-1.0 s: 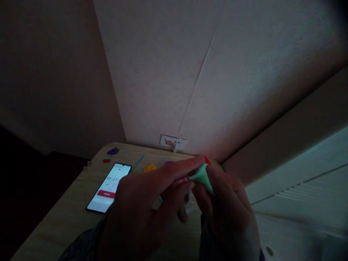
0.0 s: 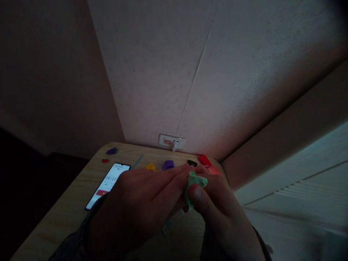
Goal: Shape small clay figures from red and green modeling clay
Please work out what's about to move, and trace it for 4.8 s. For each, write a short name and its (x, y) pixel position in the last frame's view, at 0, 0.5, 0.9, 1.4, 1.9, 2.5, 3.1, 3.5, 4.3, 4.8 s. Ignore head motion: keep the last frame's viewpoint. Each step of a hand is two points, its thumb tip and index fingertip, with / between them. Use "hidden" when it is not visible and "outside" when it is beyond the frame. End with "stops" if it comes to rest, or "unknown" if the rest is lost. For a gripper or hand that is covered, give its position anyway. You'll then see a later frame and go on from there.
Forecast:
light green clay lump: (195, 185) (195, 186) (192, 180) (187, 175) (177, 185) (186, 184) (191, 194) (192, 209) (183, 188) (185, 184)
left hand: (190, 196)/(194, 178) (196, 195)/(189, 200) (180, 181)/(191, 189) (186, 190)/(198, 164) (181, 185)/(168, 217) (194, 193)/(188, 183) (209, 235)/(200, 189) (206, 227)/(186, 234) (186, 189)/(187, 181) (176, 173)/(190, 169)
right hand: (187, 183)/(178, 212) (204, 182)/(185, 190) (200, 176)/(189, 201) (175, 182)/(189, 193) (160, 195)/(181, 206) (204, 190)/(196, 218) (182, 207)/(187, 222) (186, 213)/(193, 237) (216, 186)/(179, 208) (190, 179)/(180, 207)

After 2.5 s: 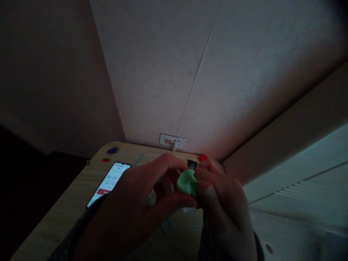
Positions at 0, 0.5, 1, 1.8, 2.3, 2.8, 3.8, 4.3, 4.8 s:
light green clay lump: (188, 183) (193, 193) (194, 207) (185, 187) (187, 183) (187, 183) (201, 189) (189, 188) (201, 189)
left hand: (195, 192)/(189, 182) (211, 233)/(201, 188) (208, 225)/(188, 232) (188, 188)/(188, 180) (178, 172)/(192, 168) (184, 175)/(198, 172) (204, 199)/(216, 173) (173, 178)/(200, 175) (209, 209)/(215, 184)
right hand: (206, 189)/(197, 216) (184, 205)/(189, 221) (188, 212)/(195, 236) (218, 185)/(180, 206) (192, 178)/(182, 205) (205, 179)/(179, 216) (197, 184)/(203, 230) (205, 188)/(178, 225) (199, 206)/(200, 230)

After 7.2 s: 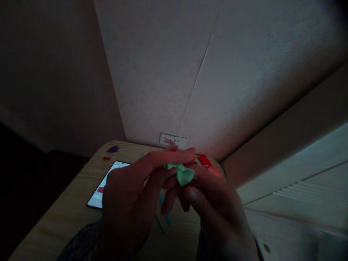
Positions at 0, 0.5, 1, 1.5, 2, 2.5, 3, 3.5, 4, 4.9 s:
light green clay lump: (183, 174) (210, 186) (189, 188) (217, 178) (191, 203) (203, 181) (200, 185) (190, 190) (196, 186) (191, 192)
left hand: (169, 166)/(192, 155) (206, 211)/(227, 169) (179, 175)/(197, 181) (186, 193)/(221, 165) (198, 204)/(203, 199) (186, 185)/(210, 163) (197, 186)/(219, 170) (184, 174)/(200, 174) (195, 185)/(208, 150) (186, 176)/(174, 164)
right hand: (183, 187)/(165, 192) (193, 189)/(188, 194) (192, 186)/(176, 220) (204, 182)/(191, 199) (200, 204)/(206, 254) (209, 186)/(195, 212) (200, 186)/(205, 228) (197, 204)/(185, 251) (205, 186)/(190, 214) (197, 202)/(186, 225)

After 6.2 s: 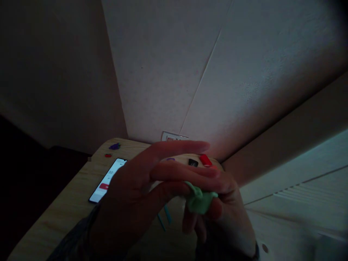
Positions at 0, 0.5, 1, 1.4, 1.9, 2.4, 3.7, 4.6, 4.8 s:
light green clay lump: (200, 200) (203, 187) (192, 180) (193, 194) (193, 181) (202, 187) (201, 189) (189, 174) (199, 183)
left hand: (196, 177)/(211, 160) (200, 202)/(218, 145) (188, 165)/(198, 148) (197, 182)/(209, 130) (201, 189)/(196, 136) (190, 176)/(204, 132) (192, 176)/(211, 146) (179, 165)/(187, 125) (186, 182)/(207, 126)
right hand: (210, 210)/(177, 217) (205, 186)/(193, 211) (194, 187)/(168, 216) (199, 191)/(179, 200) (195, 180)/(175, 199) (213, 198)/(187, 215) (210, 195)/(185, 234) (195, 182)/(173, 201) (204, 190)/(191, 205)

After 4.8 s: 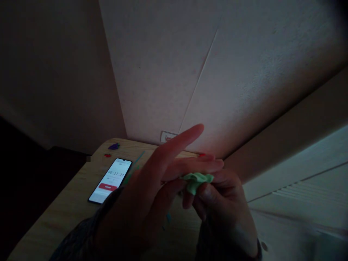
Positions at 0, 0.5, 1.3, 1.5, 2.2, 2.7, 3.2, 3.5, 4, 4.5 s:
light green clay lump: (196, 181) (198, 183) (199, 184) (206, 192) (187, 170) (178, 185) (160, 180) (142, 167) (150, 176) (161, 190)
left hand: (184, 180)/(203, 126) (200, 187)/(194, 122) (202, 183)/(218, 180) (205, 191)/(233, 188) (187, 166)/(183, 168) (180, 178)/(189, 184) (160, 180)/(162, 174) (148, 171)/(147, 164) (154, 176)/(159, 175) (168, 197)/(172, 189)
right hand: (201, 187)/(189, 202) (198, 178)/(189, 206) (204, 192)/(181, 219) (211, 205)/(190, 233) (186, 178)/(182, 155) (182, 186)/(175, 175) (194, 182)/(188, 178) (189, 182)/(184, 180) (175, 193)/(173, 190) (176, 194)/(175, 192)

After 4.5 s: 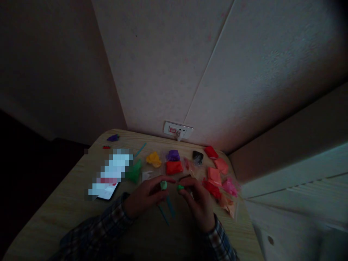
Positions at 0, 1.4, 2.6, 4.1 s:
light green clay lump: (164, 185) (170, 193) (170, 187) (170, 190)
small dark green clay ball: (181, 187) (173, 195) stops
left hand: (172, 193)/(176, 183) (170, 195)/(168, 205) (169, 185)/(169, 183) (174, 201)/(173, 187)
right hand: (180, 189)/(180, 188) (176, 191)/(177, 195) (174, 194)/(173, 193) (173, 195)/(173, 194)

